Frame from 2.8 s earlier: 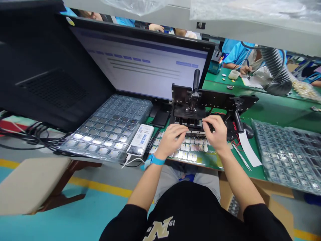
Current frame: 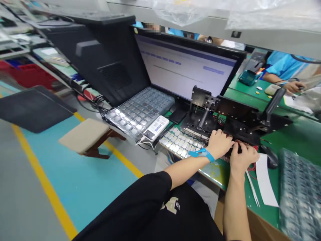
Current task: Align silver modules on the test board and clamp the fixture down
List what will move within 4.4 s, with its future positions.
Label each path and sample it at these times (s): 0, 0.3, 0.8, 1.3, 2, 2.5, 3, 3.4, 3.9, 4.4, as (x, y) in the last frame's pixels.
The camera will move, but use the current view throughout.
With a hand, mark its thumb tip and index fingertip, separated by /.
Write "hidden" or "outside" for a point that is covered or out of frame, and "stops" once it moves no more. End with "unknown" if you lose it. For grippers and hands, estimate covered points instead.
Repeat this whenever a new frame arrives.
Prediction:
small silver module: hidden hidden (177, 129) (140, 99) hidden hidden hidden hidden hidden hidden
left hand: (234, 142)/(230, 139) (231, 143)/(231, 143) (134, 103)/(134, 100) (135, 98)/(136, 98) (135, 99)/(134, 98) (150, 115)/(153, 110) (188, 167)/(192, 162) (192, 169)/(194, 166) (224, 145)/(225, 141) (227, 141)/(229, 140)
right hand: (236, 142)/(238, 142) (237, 143)/(239, 142) (179, 134)/(175, 134) (142, 100)/(140, 101) (136, 114)/(136, 112) (202, 166)/(201, 159) (196, 169)/(195, 165) (199, 173)/(197, 168) (234, 146)/(232, 143) (235, 144)/(232, 142)

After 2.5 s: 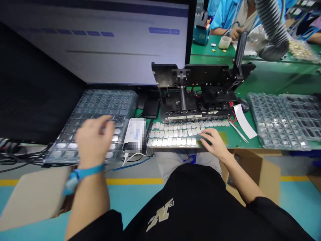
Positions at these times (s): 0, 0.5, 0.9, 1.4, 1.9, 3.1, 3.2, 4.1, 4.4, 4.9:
black toggle clamp lever: (241, 48) (241, 48) (241, 48) (241, 48) (241, 48) (241, 48) (241, 48) (241, 48) (239, 51) (254, 53)
left hand: (116, 124)/(117, 117) (189, 149)/(190, 143) (193, 148)/(194, 145) (209, 113)/(209, 109) (211, 108)/(211, 107) (211, 108)/(210, 107) (211, 108)/(211, 107) (216, 128)/(220, 122) (198, 101)/(199, 106) (194, 98)/(192, 111)
right hand: (200, 141)/(197, 136) (196, 147)/(194, 143) (200, 148)/(197, 144) (217, 110)/(215, 108) (217, 108)/(214, 107) (218, 108)/(214, 108) (218, 108)/(214, 108) (236, 104)/(232, 103) (248, 39)/(251, 23) (251, 44)/(242, 39)

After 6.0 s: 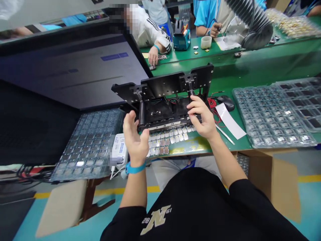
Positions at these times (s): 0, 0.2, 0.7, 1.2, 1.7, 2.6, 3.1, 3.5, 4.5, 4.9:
small silver module: hidden hidden hidden hidden hidden hidden hidden (252, 128) (182, 148) (180, 147)
small silver module: hidden hidden hidden hidden hidden hidden (251, 95) (255, 92) (190, 146) (186, 146)
left hand: (147, 130)/(134, 115) (150, 154)/(151, 147) (167, 163)/(167, 153) (165, 161)/(166, 153) (165, 160)/(168, 153) (240, 105)/(242, 102) (242, 102)/(240, 102) (252, 125)/(253, 126) (181, 152)/(182, 149) (179, 153)/(181, 149)
right hand: (191, 116)/(188, 115) (194, 119)/(190, 115) (191, 134)/(188, 131) (185, 143)/(181, 141) (184, 144)/(181, 144) (249, 96)/(246, 93) (251, 96)/(248, 94) (254, 93)/(253, 87) (191, 150)/(190, 147) (188, 153)/(186, 150)

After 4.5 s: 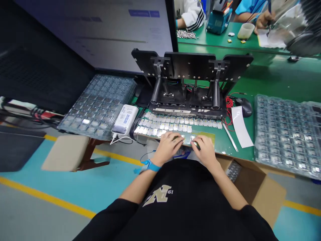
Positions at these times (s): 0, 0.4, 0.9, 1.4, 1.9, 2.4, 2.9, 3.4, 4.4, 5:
small silver module: (193, 139) (188, 138) (184, 137) hidden hidden hidden hidden hidden hidden hidden
small silver module: hidden hidden hidden hidden hidden hidden (230, 154) (192, 138) (187, 138) hidden
small silver module: hidden hidden hidden hidden hidden (268, 104) (283, 96) (201, 136) (191, 138) hidden
left hand: (182, 142)/(183, 139) (180, 142)/(183, 139) (177, 142)/(180, 138) (227, 163)/(240, 165) (254, 117)/(254, 111) (262, 107)/(258, 105) (230, 156)/(233, 153) (189, 139)/(193, 137) (185, 146)/(190, 140) (190, 146)/(193, 139)
right hand: (192, 143)/(192, 140) (189, 146)/(187, 142) (186, 146)/(182, 141) (265, 111)/(259, 109) (270, 105)/(265, 102) (270, 105)/(269, 103) (280, 98)/(286, 92) (201, 141)/(202, 133) (191, 147)/(190, 139) (264, 100)/(261, 96)

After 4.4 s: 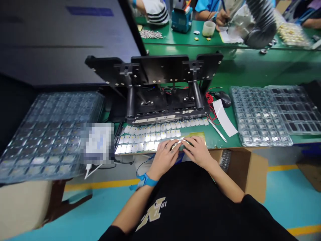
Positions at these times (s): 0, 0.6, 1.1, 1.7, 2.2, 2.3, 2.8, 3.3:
small silver module: hidden hidden (234, 92) (191, 135) (188, 139) stops
left hand: (177, 151)/(182, 143) (183, 149)/(184, 142) (183, 147)/(185, 141) (185, 147)/(185, 141) (185, 147)/(186, 141) (185, 147)/(186, 141) (184, 147)/(186, 140) (184, 150)/(188, 143)
right hand: (184, 150)/(181, 142) (238, 90)/(235, 87) (235, 91)/(234, 90) (192, 137)/(191, 132) (187, 141)/(188, 137) (187, 141)/(188, 137) (190, 141)/(189, 139) (259, 136)/(255, 129)

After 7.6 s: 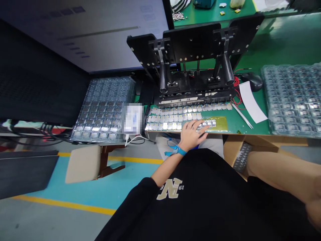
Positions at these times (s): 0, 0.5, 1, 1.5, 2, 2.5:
metal tweezers: (242, 116) (242, 116) (242, 116) (242, 116) (238, 112) (277, 93)

